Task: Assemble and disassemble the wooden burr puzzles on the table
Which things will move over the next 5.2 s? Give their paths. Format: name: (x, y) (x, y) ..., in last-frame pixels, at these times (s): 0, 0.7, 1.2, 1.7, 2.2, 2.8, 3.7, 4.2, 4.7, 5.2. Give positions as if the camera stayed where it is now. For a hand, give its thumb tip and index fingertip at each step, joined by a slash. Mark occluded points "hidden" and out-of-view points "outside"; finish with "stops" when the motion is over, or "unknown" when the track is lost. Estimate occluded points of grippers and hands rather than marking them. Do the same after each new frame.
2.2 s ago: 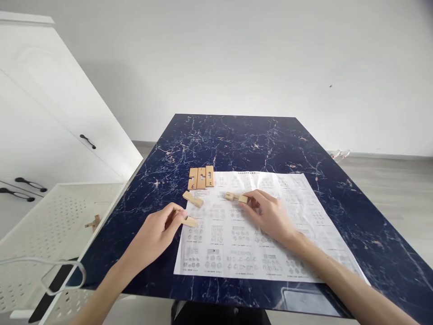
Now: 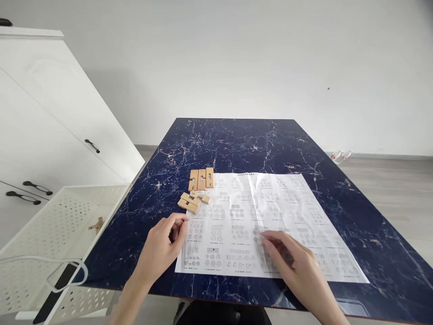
brown slotted wooden slat with side notch: (194, 180) (194, 180) (194, 180) (194, 180) (194, 180) (194, 180) (203, 171) (243, 185) (252, 200) (243, 202)
brown slotted wooden slat with side notch: (202, 179) (202, 179) (202, 179) (202, 179) (202, 179) (202, 179) (210, 172) (247, 192) (255, 209) (249, 213)
brown wooden slat with closed slot: (210, 178) (210, 178) (210, 178) (210, 178) (210, 178) (210, 178) (219, 174) (257, 199) (273, 220) (271, 223)
left hand: (186, 224)/(187, 223) (186, 220)/(185, 221) (183, 219)/(182, 219) (184, 220)/(182, 219) (186, 222)/(185, 221) (195, 207)/(187, 192) (220, 184)/(215, 169) (250, 208)/(260, 192) (257, 221)/(258, 198) (248, 212)/(248, 199)

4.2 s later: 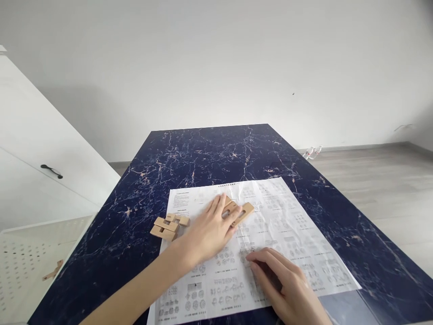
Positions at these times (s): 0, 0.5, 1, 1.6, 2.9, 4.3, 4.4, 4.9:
brown slotted wooden slat with side notch: (225, 202) (235, 219) (227, 222) (227, 225) (218, 215) stops
brown slotted wooden slat with side notch: (230, 209) (239, 229) (231, 236) stops
brown wooden slat with closed slot: (242, 215) (260, 239) (260, 241) (269, 248) (234, 204) (241, 200) stops
left hand: (236, 227)/(244, 207) (242, 244)/(242, 215) (232, 234)/(232, 218) (227, 229)/(230, 220) (221, 215)/(227, 211) (221, 214)/(225, 225) stops
right hand: (254, 264)/(246, 263) (264, 258)/(256, 252) (258, 247)/(259, 231) (258, 246)/(263, 252) (229, 212)/(228, 193) (236, 205)/(235, 185) stops

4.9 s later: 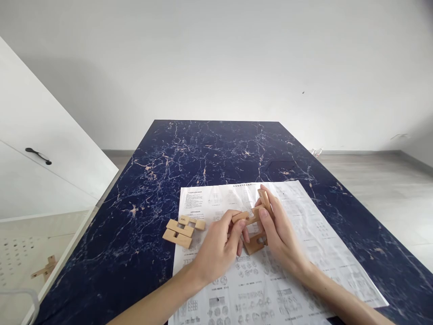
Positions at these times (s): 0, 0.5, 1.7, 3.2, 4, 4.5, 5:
brown slotted wooden slat with side notch: (244, 220) (244, 221) (242, 221) (243, 221) (244, 222) (244, 223) (238, 209)
brown wooden slat with closed slot: (265, 204) (261, 205) (262, 208) (255, 212) (252, 212) (251, 214) (241, 207)
left hand: (247, 218)/(249, 230) (248, 220)/(250, 234) (248, 220)/(250, 234) (251, 224)/(254, 234) (247, 228)/(252, 232) (248, 230)/(251, 234) (235, 212)/(240, 220)
right hand: (261, 209)/(258, 187) (257, 213)/(252, 190) (254, 216)/(254, 190) (253, 217)/(243, 200) (252, 218)/(242, 206) (252, 220)/(240, 207) (264, 206)/(259, 200)

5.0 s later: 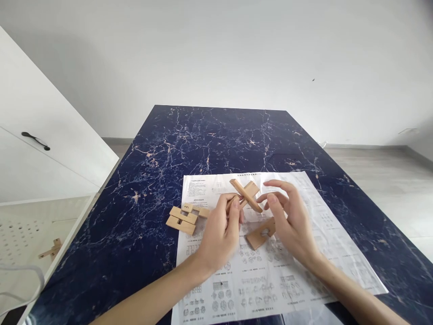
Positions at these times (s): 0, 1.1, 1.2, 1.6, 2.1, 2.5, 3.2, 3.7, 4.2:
brown slotted wooden slat with side notch: (243, 197) (242, 195) (244, 195) (248, 199) (249, 204) (248, 204) (249, 207) stops
brown slotted wooden slat with side notch: (262, 233) (287, 227) (289, 219) (276, 186) (260, 188) (261, 188) (261, 192) (259, 192) (256, 201)
brown wooden slat with closed slot: (246, 195) (244, 193) (245, 194) (251, 197) (256, 203) stops
left hand: (240, 200)/(244, 208) (239, 200)/(241, 208) (240, 201)/(242, 209) (246, 205)/(249, 208) (248, 211)/(250, 211) (249, 210)/(253, 211) (251, 213)/(254, 210) (250, 212)/(254, 212) (250, 213)/(248, 202)
right hand: (270, 195)/(264, 189) (294, 232)/(288, 225) (300, 210)/(294, 214) (285, 187)/(282, 191) (282, 199)/(275, 199) (272, 210)/(262, 202) (268, 213)/(261, 208) (270, 212)/(262, 207) (264, 204)/(256, 210)

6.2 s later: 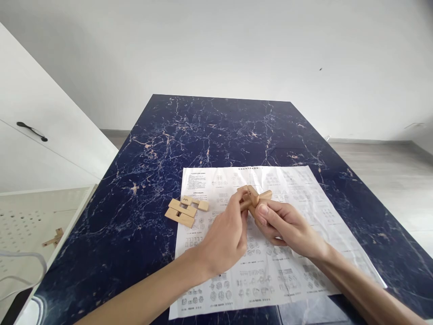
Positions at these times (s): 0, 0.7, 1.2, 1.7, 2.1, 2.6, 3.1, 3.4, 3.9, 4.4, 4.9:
pale notched wooden bar: (183, 208) (183, 208) (183, 208) (183, 208) (183, 208) (183, 208) (183, 208) (183, 208) (197, 200) (236, 212) (242, 213)
pale notched wooden bar: (179, 218) (179, 218) (179, 218) (179, 218) (179, 218) (179, 218) (179, 218) (179, 218) (185, 210) (222, 221) (223, 224)
pale notched wooden bar with dark mark: (195, 202) (195, 202) (195, 202) (195, 202) (195, 202) (195, 202) (195, 202) (195, 202) (208, 186) (214, 182) (212, 182)
brown slotted wooden slat with side notch: (253, 201) (251, 195) (278, 169) (309, 162) (305, 164) stops
brown slotted wooden slat with side notch: (254, 201) (251, 195) (278, 169) (309, 162) (305, 164) stops
brown wooden slat with closed slot: (253, 200) (250, 194) (278, 169) (309, 162) (305, 164) stops
left hand: (250, 217)/(256, 194) (248, 208)/(249, 188) (248, 212)/(245, 188) (249, 214)/(248, 197) (252, 217)/(253, 204) (253, 219)/(257, 216) (236, 230)/(237, 218) (198, 225)/(194, 194) (204, 211)/(191, 200) (243, 220)/(226, 213) (218, 186)/(211, 180)
right hand: (259, 206)/(270, 228) (257, 212)/(253, 223) (283, 177)/(273, 184) (326, 155)/(307, 166) (317, 156)/(299, 165) (266, 181)/(261, 187) (256, 191)/(251, 197) stops

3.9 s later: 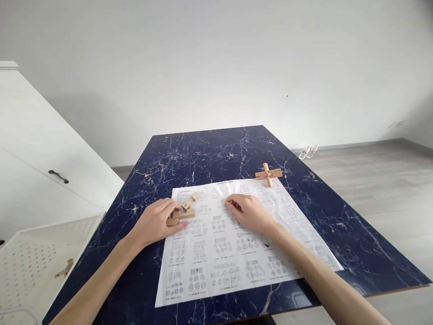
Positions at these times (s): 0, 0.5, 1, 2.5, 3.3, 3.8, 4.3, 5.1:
pale notched wooden bar: (183, 213) (214, 220) (220, 221) (222, 216) (222, 208) (199, 209) (180, 192) (187, 194)
pale notched wooden bar: (173, 221) (200, 226) (201, 229) (201, 229) (201, 229) (201, 229) (200, 229) (210, 203)
pale notched wooden bar with dark mark: (190, 200) (195, 197) (193, 197) (200, 204) stops
left hand: (188, 221)/(179, 214) (218, 225)/(206, 221) (197, 200)/(193, 196) (198, 208)/(196, 204) (201, 215)/(201, 208) (193, 210)/(199, 209) (175, 190)/(182, 201) (181, 193)/(187, 202)
right hand: (229, 203)/(227, 209) (229, 203)/(227, 208) (229, 203)/(226, 207) (221, 217)/(222, 216) (226, 209)/(221, 207) (203, 210)/(199, 211) (200, 230)/(204, 223) (209, 199)/(202, 206)

